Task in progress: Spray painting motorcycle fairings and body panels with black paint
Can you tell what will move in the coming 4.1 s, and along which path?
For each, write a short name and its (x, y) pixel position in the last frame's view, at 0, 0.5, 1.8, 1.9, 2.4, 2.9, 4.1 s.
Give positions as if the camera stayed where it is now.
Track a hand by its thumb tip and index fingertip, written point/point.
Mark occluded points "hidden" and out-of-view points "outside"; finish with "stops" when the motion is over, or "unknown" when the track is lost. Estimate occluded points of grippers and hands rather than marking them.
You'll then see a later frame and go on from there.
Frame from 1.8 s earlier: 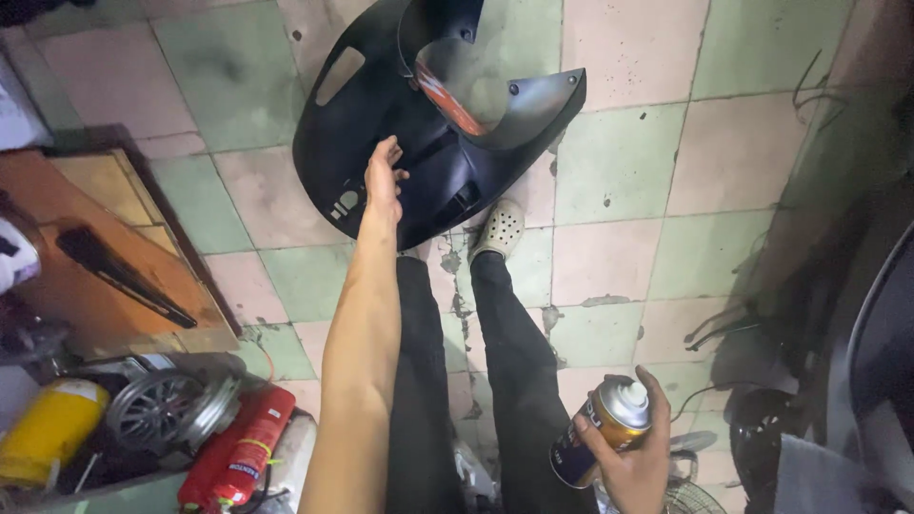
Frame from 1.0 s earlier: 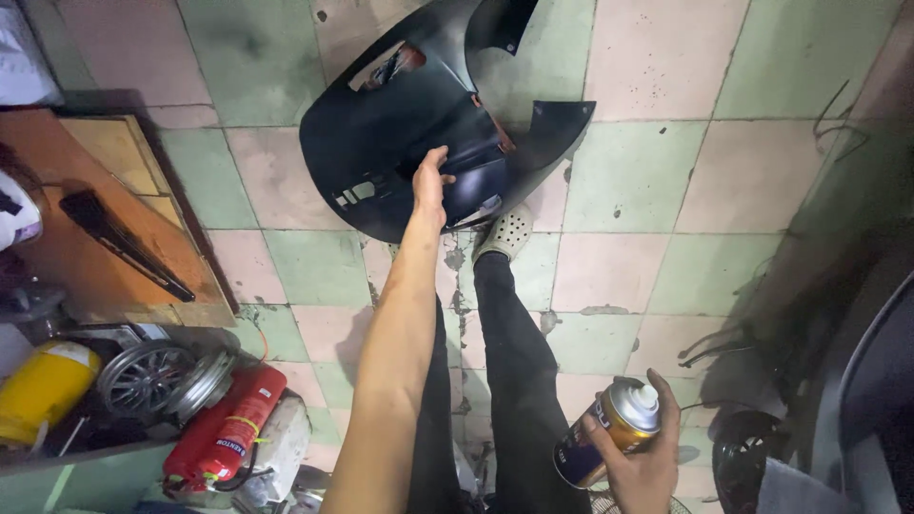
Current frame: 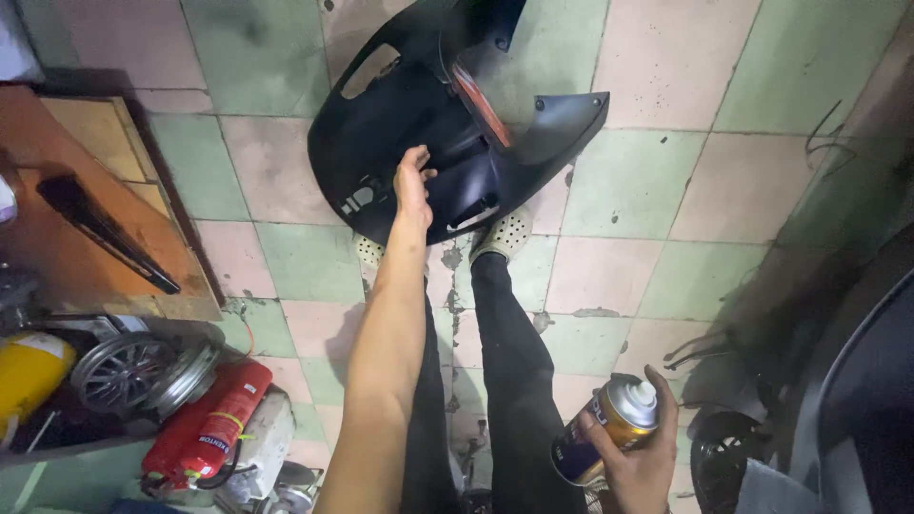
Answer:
black motorcycle fairing: (431, 126) (427, 128) (417, 138) (417, 141) (378, 214) (311, 210) (162, 241)
gold and blue spray paint can: (603, 428) (573, 424) (584, 373) (584, 328) (571, 207) (567, 197) (567, 197)
orange cardboard box: (481, 107) (481, 107) (481, 107) (481, 107) (481, 107) (481, 107) (419, 236)
left hand: (421, 147)/(429, 147) (424, 162)/(431, 156) (410, 180)/(421, 168) (390, 194)/(403, 179) (255, 272)/(287, 248) (204, 303)/(243, 281) (12, 410)/(93, 360)
right hand: (584, 414)/(645, 368) (555, 414)/(615, 362) (561, 375)/(618, 337) (562, 336)/(615, 310) (565, 230)/(591, 203) (520, 226)/(544, 189) (432, 211)/(438, 185)

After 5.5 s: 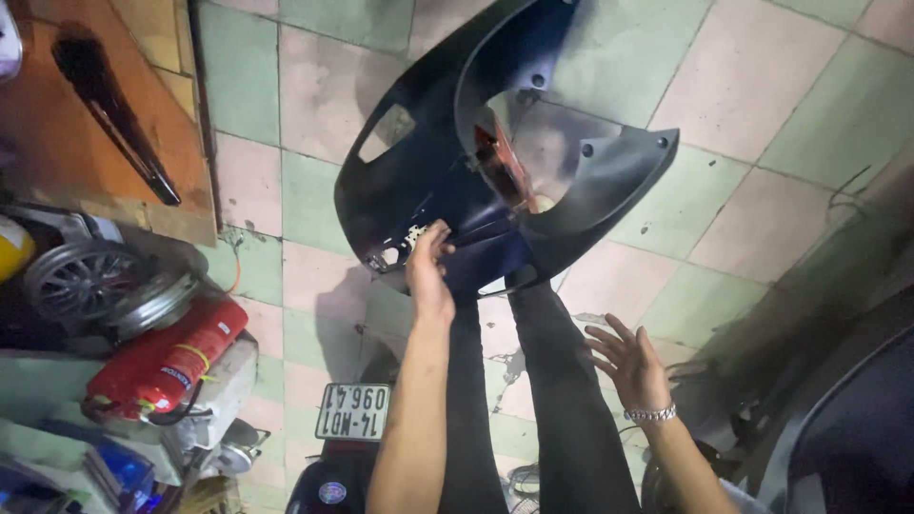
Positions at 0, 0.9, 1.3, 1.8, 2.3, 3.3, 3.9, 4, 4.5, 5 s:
black motorcycle fairing: (464, 171) (461, 161) (472, 168) (458, 166) (458, 168) (452, 205) stops
gold and blue spray paint can: (613, 191) (613, 191) (613, 191) (613, 191) (613, 191) (613, 191) (624, 392) (613, 394) (501, 436) (457, 451)
left hand: (434, 231)/(442, 221) (474, 191)/(482, 183) (459, 209)/(461, 205) (467, 202)/(473, 198) (460, 222)/(454, 214) (559, 355)/(556, 348) (626, 425)/(601, 371) (616, 426)/(582, 382) (514, 487)/(468, 430) (453, 497)/(462, 454)
right hand: (642, 326)/(606, 315) (646, 328)/(612, 321) (642, 327)/(609, 320) (635, 326)/(605, 319) (614, 329)/(608, 316) (608, 229)/(646, 192) (667, 399)/(633, 338) (658, 424)/(623, 336) (515, 439)/(488, 384) (449, 441)/(467, 380)

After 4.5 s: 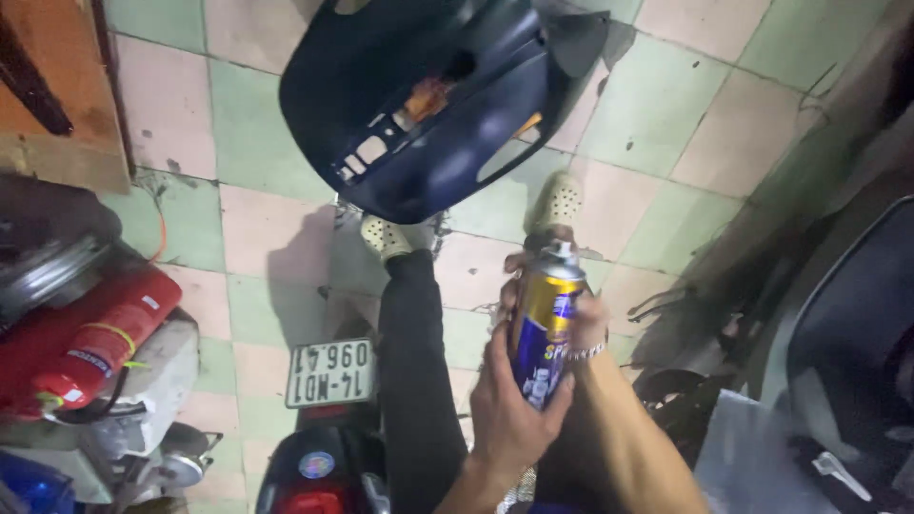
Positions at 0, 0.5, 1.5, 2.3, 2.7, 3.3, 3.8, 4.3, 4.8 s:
gold and blue spray paint can: (544, 326) (474, 368) (591, 293) (523, 219) (469, 271) (468, 259) (459, 273) (500, 261) (572, 233)
left hand: (571, 380)/(503, 322) (486, 416)/(484, 373) (469, 381)/(471, 372) (462, 379)/(466, 371) (460, 376)/(465, 370) (458, 378)/(462, 372) (455, 379)/(459, 372) (455, 385)/(459, 379) (508, 410)/(509, 403)
right hand: (574, 312)/(523, 261) (471, 352)/(484, 279) (567, 286)/(624, 235) (506, 228)/(522, 204) (459, 295)/(456, 254) (456, 277)/(454, 235) (453, 287)/(459, 249) (486, 273)/(489, 254) (554, 240)/(572, 221)

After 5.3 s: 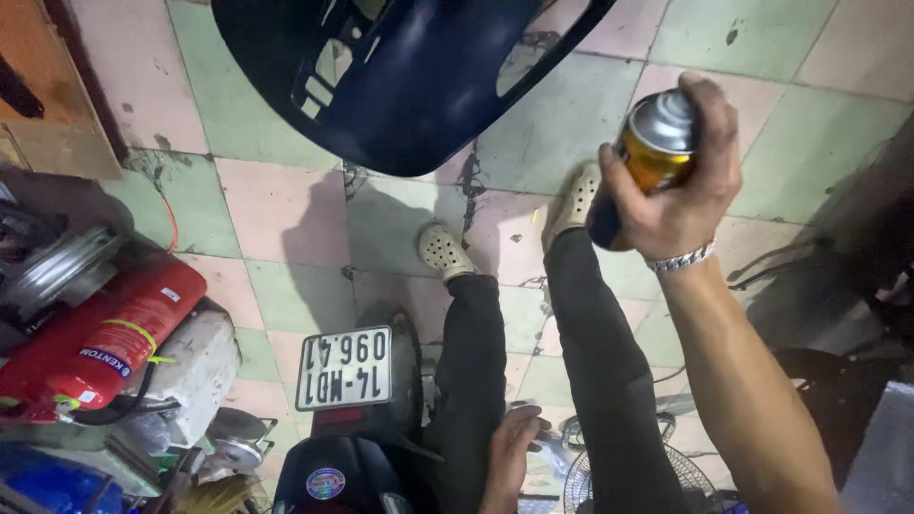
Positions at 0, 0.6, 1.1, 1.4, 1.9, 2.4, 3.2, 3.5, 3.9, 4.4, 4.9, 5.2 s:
gold and blue spray paint can: (643, 168) (613, 204) (488, 279) (684, 171) (678, 137) (576, 178) (725, 94) (447, 265) (453, 276) (535, 354) (305, 365) hidden
left hand: (535, 422)/(541, 414) (514, 424)/(524, 413) (516, 425)/(525, 413) (525, 422)/(534, 412) (542, 424)/(548, 416) (536, 421)/(543, 414) (531, 416)/(539, 408) (519, 416)/(527, 407) (499, 408)/(509, 399) (446, 355)/(454, 348) (261, 313)/(284, 305) outside/(38, 204)
right hand: (603, 155)/(663, 106) (572, 186)/(640, 136) (477, 290)/(472, 270) (645, 155)/(700, 113) (623, 143)/(684, 93) (551, 182)/(564, 177) (671, 77)/outside (445, 280)/(442, 237) (426, 286)/(439, 238) (509, 326)/(617, 228) unknown

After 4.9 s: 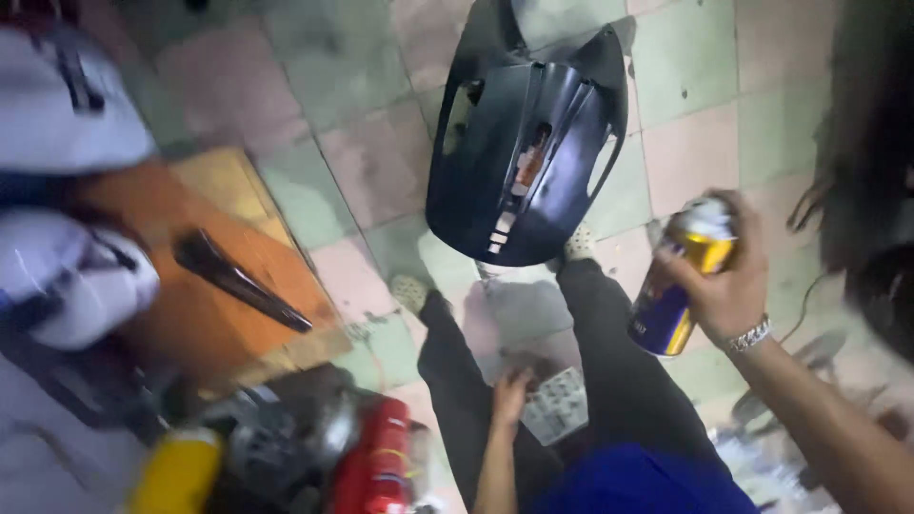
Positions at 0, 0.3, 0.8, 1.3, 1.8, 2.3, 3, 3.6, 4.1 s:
gold and blue spray paint can: (683, 276) (646, 285) (590, 306) (394, 301) (368, 260) (393, 192) (390, 254) (390, 216) (409, 148)
left hand: (520, 368)/(524, 362) (403, 356)/(408, 351) (308, 196)/(315, 196) (214, 105)/(215, 113) (229, 80)/(222, 84) (180, 51)/(177, 54) (181, 51)/(173, 55) (191, 43)/(183, 48) (219, 20)/(217, 31)
right hand: (673, 246)/(733, 184) (647, 255)/(730, 216) (606, 285)/(666, 314) (412, 293)/(453, 341) (381, 246)/(397, 290) (387, 165)/(412, 202) (406, 238)/(414, 273) (404, 206)/(410, 252) (423, 131)/(428, 173)

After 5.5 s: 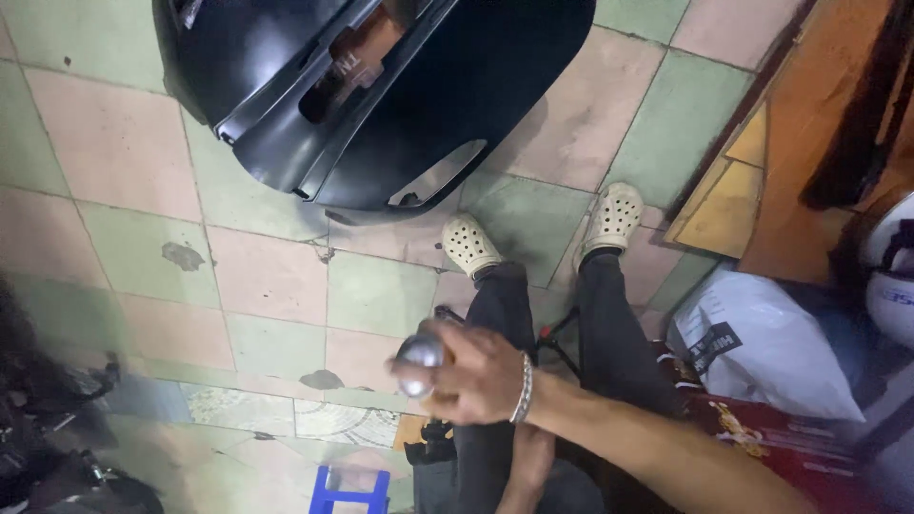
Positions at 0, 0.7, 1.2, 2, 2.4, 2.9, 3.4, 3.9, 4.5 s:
gold and blue spray paint can: (421, 364) (517, 266) (527, 293) (571, 216) (712, 53) (660, 148) (690, 193) (338, 334) (320, 281)
left hand: (567, 407)/(571, 408) (564, 408)/(572, 403) (574, 408)/(580, 401) (563, 380)/(569, 373) (583, 366)/(589, 370) (603, 364)/(608, 357) (536, 352)/(543, 341) (411, 395)/(424, 388) (421, 414)/(435, 406)
right hand: (419, 386)/(407, 348) (489, 286)/(506, 247) (514, 315)/(520, 279) (548, 242)/(560, 187) (651, 57)/outside (602, 186)/(647, 82) (647, 181)/(762, 50) (338, 355)/(331, 308) (314, 293)/(304, 243)

